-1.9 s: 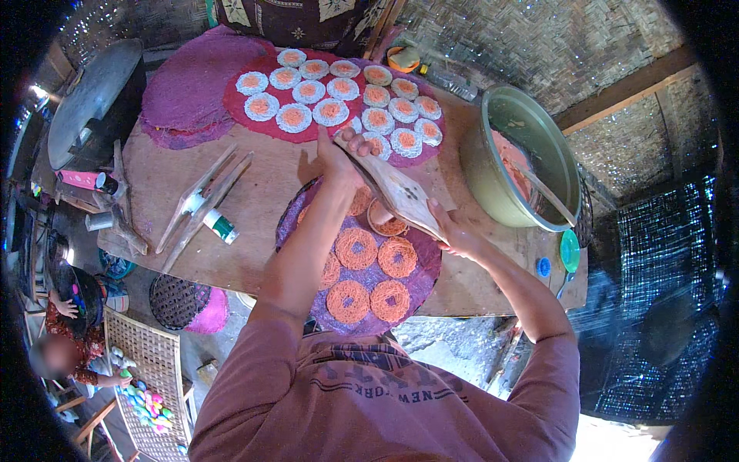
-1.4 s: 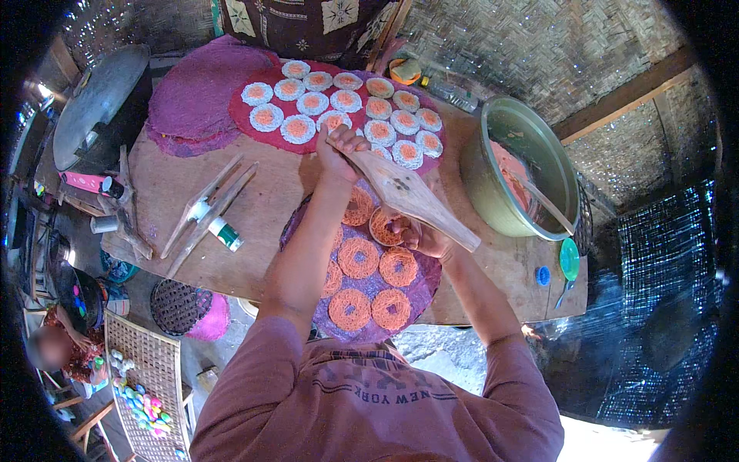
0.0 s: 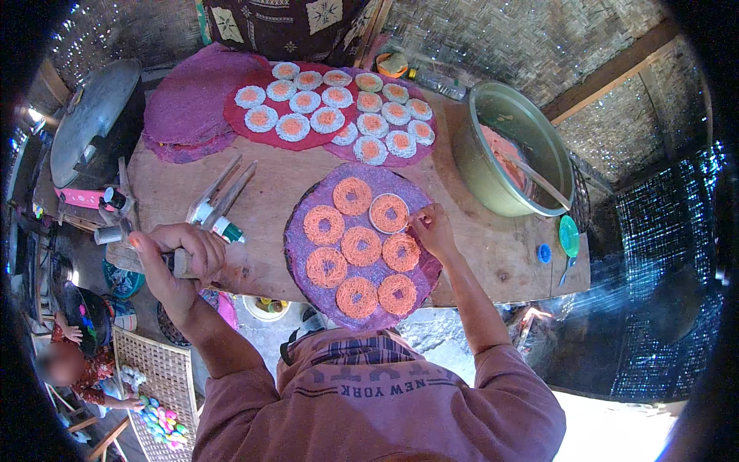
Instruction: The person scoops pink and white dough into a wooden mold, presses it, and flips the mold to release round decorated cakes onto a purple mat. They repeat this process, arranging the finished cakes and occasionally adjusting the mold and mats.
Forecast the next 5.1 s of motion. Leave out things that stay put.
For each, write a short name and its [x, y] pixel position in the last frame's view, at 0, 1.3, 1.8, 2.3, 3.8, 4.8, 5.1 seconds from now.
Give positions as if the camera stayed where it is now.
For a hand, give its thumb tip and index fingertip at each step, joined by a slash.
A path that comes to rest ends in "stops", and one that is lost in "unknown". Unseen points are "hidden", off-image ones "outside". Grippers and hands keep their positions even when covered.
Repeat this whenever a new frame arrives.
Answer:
wooden press mold with white tube: [182, 264] [167, 282] [197, 271] [181, 278] [437, 183] [473, 98] [472, 107]
pale wooden press plunger: [231, 275] [228, 284] [248, 283] [250, 289] [586, 219] [428, 121] [424, 127]
white ring mold: [389, 214] [389, 217] [419, 205] [426, 224] stops
wooden spatula with pink dough: [542, 182] [542, 182] [542, 182] [542, 182] [542, 182] [534, 167] [526, 169]
left hand: [122, 236]/[194, 275] [109, 267]/[180, 290] [141, 254]/[213, 277] [115, 252]/[203, 278] [463, 223]/[466, 199] [483, 111]/[478, 99] [486, 116]/[484, 108]
right hand: [411, 217]/[417, 218] [420, 229]/[412, 221] [431, 208]/[433, 211] [434, 222]/[436, 213] [612, 157]/[621, 150] [538, 169]/[535, 161] [527, 174]/[525, 170]

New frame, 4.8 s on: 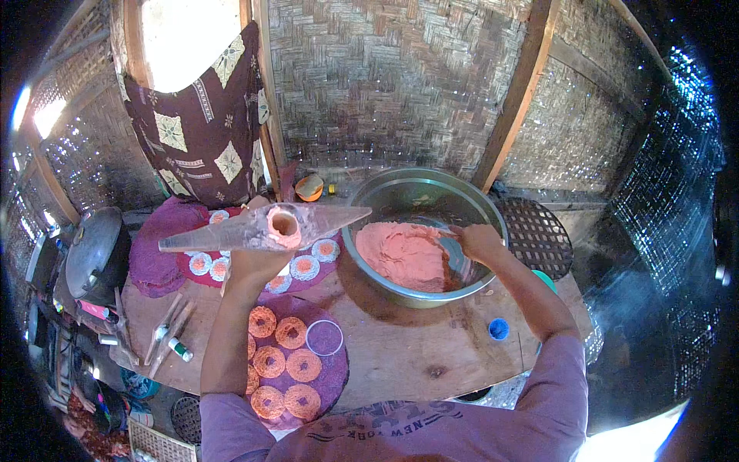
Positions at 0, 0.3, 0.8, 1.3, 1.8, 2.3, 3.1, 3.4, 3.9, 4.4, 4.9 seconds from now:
wooden press mold with white tube: [277, 226] [280, 235] [345, 225] [388, 221] [349, 197] [369, 230] [375, 185] [356, 179] [296, 203] [314, 348] [330, 368]
pale wooden press plunger: [231, 266] [228, 271] [254, 226] [285, 227] [264, 233] [273, 240] [289, 237] [273, 240] [380, 314] [389, 290] [345, 347]
wooden spatula with pink dough: [453, 243] [445, 248] [465, 248] [463, 230] [459, 212] [440, 242] [429, 226] [424, 226] [449, 262] stops
left hand: [295, 232]/[283, 225] [302, 236]/[294, 230] [351, 225]/[343, 209] [394, 234]/[387, 206] [363, 200]/[356, 184] [374, 240]/[370, 206] [395, 180]/[393, 169] [367, 179]/[365, 176] [308, 225]/[314, 212] [347, 350]/[334, 331] [369, 399]/[371, 368]
right hand: [459, 241]/[457, 233] [448, 253]/[450, 248] [486, 256]/[472, 254] [455, 246]/[443, 222] [466, 224]/[461, 202] [450, 253]/[436, 235] [434, 240]/[427, 218] [437, 247]/[431, 231] [402, 270]/[355, 293] [386, 342]/[385, 283] [372, 383]/[350, 327]

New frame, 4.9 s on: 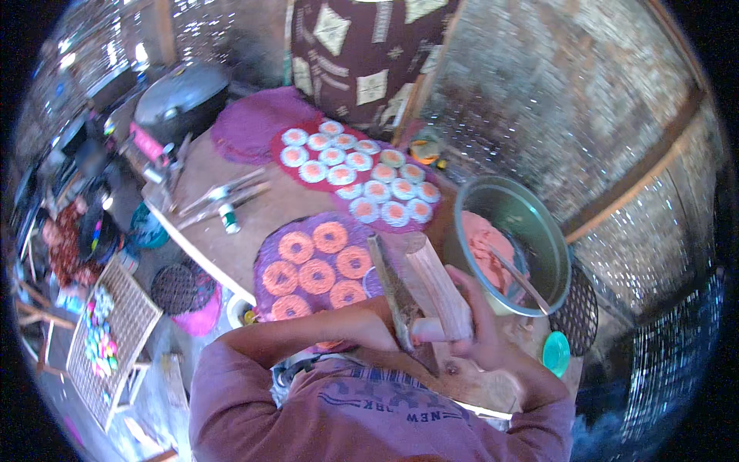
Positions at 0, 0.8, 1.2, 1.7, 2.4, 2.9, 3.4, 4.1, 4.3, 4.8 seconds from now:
wooden press mold with white tube: [401, 310] [490, 263] [471, 277] [396, 317] [349, 302] [360, 292] [349, 312] [347, 294] [327, 274] [338, 287]
pale wooden press plunger: [440, 295] [502, 260] [474, 260] [379, 263] [299, 256] [303, 254] [297, 266] [311, 256] [302, 240] [244, 248]
round purple mat with orange ring cakes: [320, 277] [325, 285] [307, 275] [299, 268] stops
left hand: [422, 355]/[435, 329] [272, 330]/[265, 321] [238, 258]/[242, 246] [283, 185]/[325, 150] [281, 209]/[307, 214] [287, 207]/[309, 213] [284, 221]/[308, 229] [265, 207]/[279, 212] [242, 192]/[257, 199] [249, 177]/[284, 184]
right hand: [453, 338]/[447, 282] [522, 319]/[446, 289] [508, 333]/[423, 301] [472, 338]/[378, 321] [375, 280]/[364, 317] [374, 280]/[373, 312] [370, 298]/[365, 330] [353, 298]/[327, 297] [339, 319]/[344, 301] [366, 357]/[364, 321]

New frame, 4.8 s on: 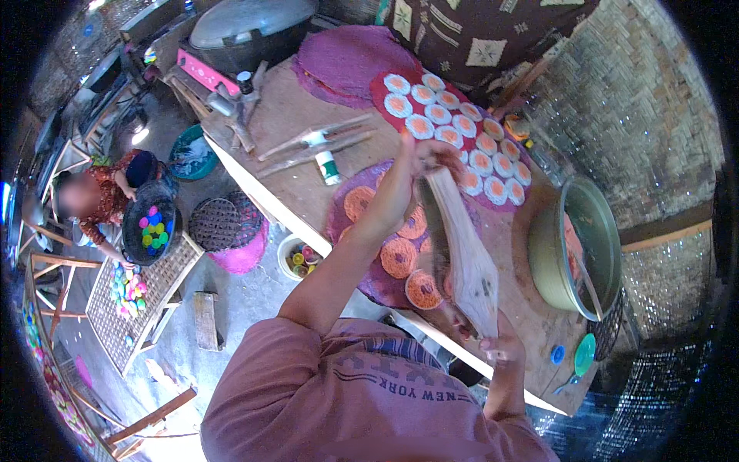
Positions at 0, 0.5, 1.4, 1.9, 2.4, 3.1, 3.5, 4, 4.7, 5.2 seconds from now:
wooden press mold with white tube: [441, 260] [516, 278] stops
pale wooden press plunger: [471, 263] [502, 277] [494, 296] stops
wooden press mold with green tube: [321, 154] [321, 154] [323, 145] [345, 219] [381, 230] [361, 232] [377, 186] [373, 186] [396, 168] [394, 173]
wooden press plunger with white rod: [313, 136] [313, 136] [311, 125] [390, 227] [404, 212] [376, 218] [397, 166] [387, 172] [410, 155] [408, 162]
left hand: [400, 138]/[436, 153] [324, 166]/[327, 162] [337, 155]/[333, 149] [389, 251]/[389, 213] [299, 119]/[336, 143] [292, 148]/[312, 172] [305, 87]/[333, 109] [302, 118]/[326, 130] [331, 104]/[357, 115] [335, 106]/[358, 119]
right hand: [482, 344]/[472, 303] [484, 312]/[514, 296] [436, 288]/[437, 277] [489, 289]/[476, 250] [437, 228]/[416, 259] [404, 229]/[410, 255] [427, 181]/[412, 214] [408, 176]/[423, 216] [432, 158]/[443, 190] [430, 168]/[436, 195]

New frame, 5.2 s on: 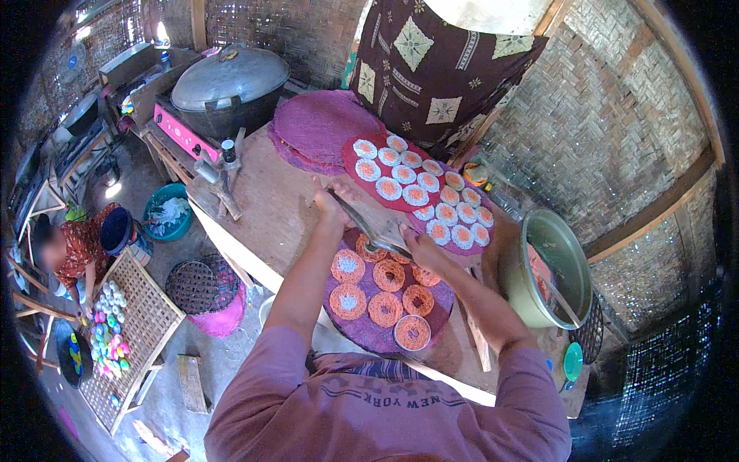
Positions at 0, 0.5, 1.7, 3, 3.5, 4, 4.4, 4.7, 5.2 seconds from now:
wooden press mold with green tube: [372, 234] [396, 258] [393, 293] [405, 316] [529, 304] [469, 291] [515, 358] [465, 406] [379, 388]
wooden press plunger with white rod: [383, 223] [408, 244] [403, 280] [430, 334] [556, 361] [591, 351] [497, 362] [433, 448] [346, 406]
left hand: [313, 175]/[335, 187] [335, 194]/[356, 206] [331, 222]/[350, 240] [443, 363]/[442, 352] [513, 352]/[526, 344] [483, 311]/[480, 287] [506, 375]/[522, 357] [454, 432]/[459, 420] [373, 407]/[374, 398]
right hand: [403, 226]/[410, 249] [429, 246]/[437, 280] [429, 281]/[434, 314] [466, 320]/[462, 331] [526, 360]/[549, 324] [629, 337]/[630, 334] [511, 398]/[508, 389] [361, 426]/[354, 415] [310, 450]/[300, 438]

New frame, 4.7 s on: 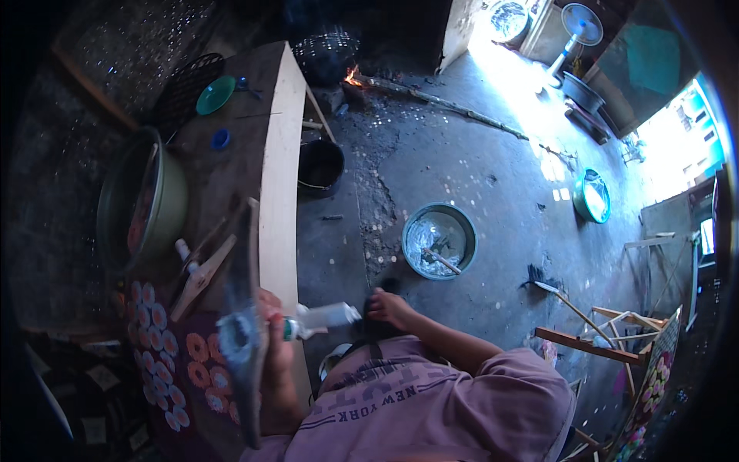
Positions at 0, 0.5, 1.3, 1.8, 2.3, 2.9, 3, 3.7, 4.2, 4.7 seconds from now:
wooden press mold with green tube: [245, 333] [327, 301] [316, 313] [262, 373] [194, 431] [124, 421] [119, 404] [108, 383] [134, 236] [158, 197]
wooden press plunger with white rod: [318, 318] [363, 321] [334, 349] [306, 374] [212, 418] [149, 339] [146, 326] [159, 332] hidden hidden
green basin of white dough: [439, 241] [439, 241] [440, 244] [425, 250] [266, 140] [273, 143] [274, 142] [229, 132] stops
wooden spatula with white dough: [445, 262] [445, 262] [445, 262] [445, 262] [445, 262] [445, 262] [445, 262] [445, 262] [215, 92] [260, 114]
left hand: [282, 315]/[269, 313] [349, 294]/[342, 295] [338, 299]/[333, 301] [280, 356]/[278, 351] [206, 442]/[199, 427] [126, 405]/[129, 396] [122, 383]/[128, 380] [116, 373]/[121, 373] [135, 226]/[118, 215] [139, 201]/[129, 182]
right hand: [378, 289]/[371, 299] [448, 266]/[443, 277] [441, 246]/[439, 251] [500, 225]/[497, 223] [320, 25]/[319, 24] [330, 49]/[331, 59] [326, 50]/[335, 63] [199, 162]/[190, 179] [242, 55]/[227, 62] [276, 84]/[266, 92]

